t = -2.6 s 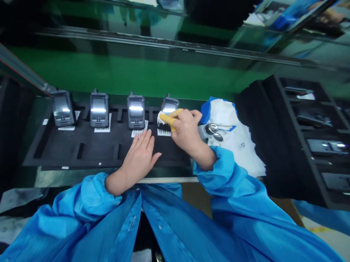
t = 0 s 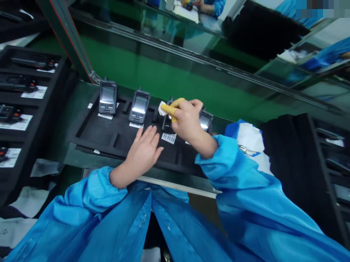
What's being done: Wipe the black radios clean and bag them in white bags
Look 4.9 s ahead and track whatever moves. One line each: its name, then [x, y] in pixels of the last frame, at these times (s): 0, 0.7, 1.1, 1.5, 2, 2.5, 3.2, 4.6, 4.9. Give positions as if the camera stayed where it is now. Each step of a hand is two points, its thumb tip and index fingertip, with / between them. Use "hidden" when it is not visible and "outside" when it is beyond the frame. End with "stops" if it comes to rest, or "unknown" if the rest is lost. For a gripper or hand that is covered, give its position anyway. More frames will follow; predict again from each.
small white wiping cloth: [162, 108] [137, 99] [144, 119] [142, 105] [117, 89] [109, 88] [120, 104] [173, 127] [219, 152]
left hand: [159, 145]/[158, 134] [142, 139]/[140, 127] [143, 140]/[141, 127] [143, 140]/[141, 128] [114, 126]/[114, 117] [116, 126]/[115, 118] [116, 127]/[116, 121] [111, 125]/[114, 118] [119, 128]/[122, 120]
right hand: [172, 113]/[161, 112] [141, 101]/[138, 107] [150, 120]/[143, 120] [146, 107]/[140, 111] [122, 88]/[118, 93] [110, 90]/[111, 99] [125, 107]/[119, 111] [179, 132]/[169, 132] [225, 161]/[215, 153]

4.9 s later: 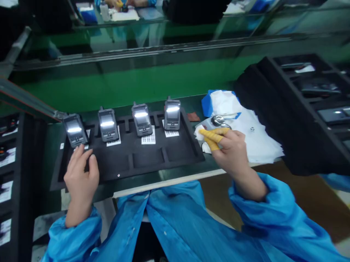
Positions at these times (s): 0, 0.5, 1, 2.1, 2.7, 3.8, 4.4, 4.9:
black radio: [172, 115] [172, 115] [172, 115] [172, 115] [183, 114] [183, 121] [185, 142] hidden
white bag: hidden [268, 141] [303, 127] [156, 172] [164, 170] [176, 170] [203, 164] [228, 130]
small white wiping cloth: [200, 132] [209, 148] stops
left hand: [94, 157]/[94, 148] [142, 155]/[147, 144] unknown
right hand: [207, 140]/[196, 136] [250, 135]/[249, 131] [289, 121]/[280, 120] [169, 95]/[168, 95] [208, 78]/[202, 80] [185, 91]/[182, 97] [190, 117]/[183, 115] [330, 88]/[312, 78]

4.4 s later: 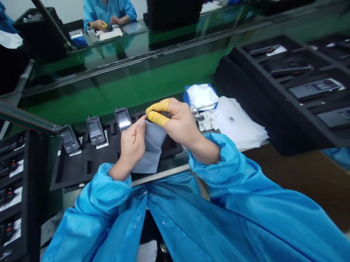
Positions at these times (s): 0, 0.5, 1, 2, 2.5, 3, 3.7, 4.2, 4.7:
black radio: [124, 120] [124, 120] [124, 120] [124, 120] [127, 123] [116, 81] [117, 92] [120, 97] [125, 112]
white bag: [150, 148] [167, 119] [156, 124] [138, 133] stops
white bag: hidden hidden [233, 120] [112, 152] [103, 154] [59, 128] [106, 137] [117, 141] [114, 138]
left hand: [148, 119]/[151, 120] [144, 73]/[156, 84] unknown
right hand: [145, 113]/[143, 113] [253, 73]/[244, 67] [230, 110]/[230, 111] [127, 125]/[128, 120] [117, 109]/[120, 110] [121, 44]/[120, 50] [123, 45]/[127, 55] [122, 58]/[128, 69] [110, 84]/[118, 91]

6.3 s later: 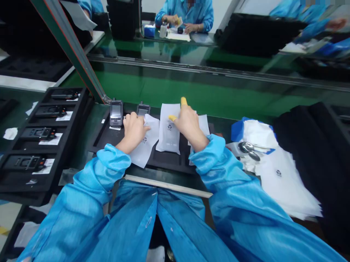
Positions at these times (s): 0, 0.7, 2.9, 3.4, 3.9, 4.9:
white bag: [144, 140] [121, 131] hidden [142, 129] stops
white bag: hidden hidden hidden [284, 175] [238, 165] [111, 138]
left hand: [148, 128]/[143, 126] [113, 114]/[110, 117] unknown

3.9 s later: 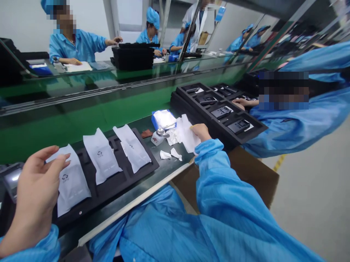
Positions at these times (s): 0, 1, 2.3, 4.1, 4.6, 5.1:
black radio: [12, 180] [12, 180] outside [104, 157] [122, 162] [133, 172]
white bag: [165, 149] [6, 230] outside [109, 193] [122, 194] [131, 199]
small white wiping cloth: [165, 155] hidden hidden hidden [165, 155] [144, 159]
left hand: [68, 156]/[59, 147] outside outside [101, 174]/[103, 175] [120, 177]/[115, 180] [131, 185]/[129, 189]

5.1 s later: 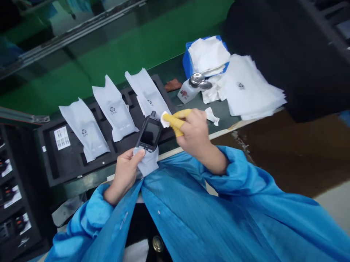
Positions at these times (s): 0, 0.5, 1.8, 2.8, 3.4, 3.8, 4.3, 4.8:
black radio: [150, 134] [151, 134] [110, 130] [34, 122] outside outside outside hidden
white bag: [147, 161] [147, 161] [120, 168] [80, 171] [6, 167] [12, 152] outside [54, 143]
small white wiping cloth: [165, 119] [149, 142] hidden hidden hidden hidden hidden hidden
left hand: [147, 149]/[145, 150] [147, 150]/[146, 151] [108, 156]/[117, 151] [69, 160]/[60, 127] outside outside outside [24, 126]/[30, 141]
right hand: [176, 122]/[164, 120] [157, 144]/[149, 146] [134, 106]/[120, 98] unknown

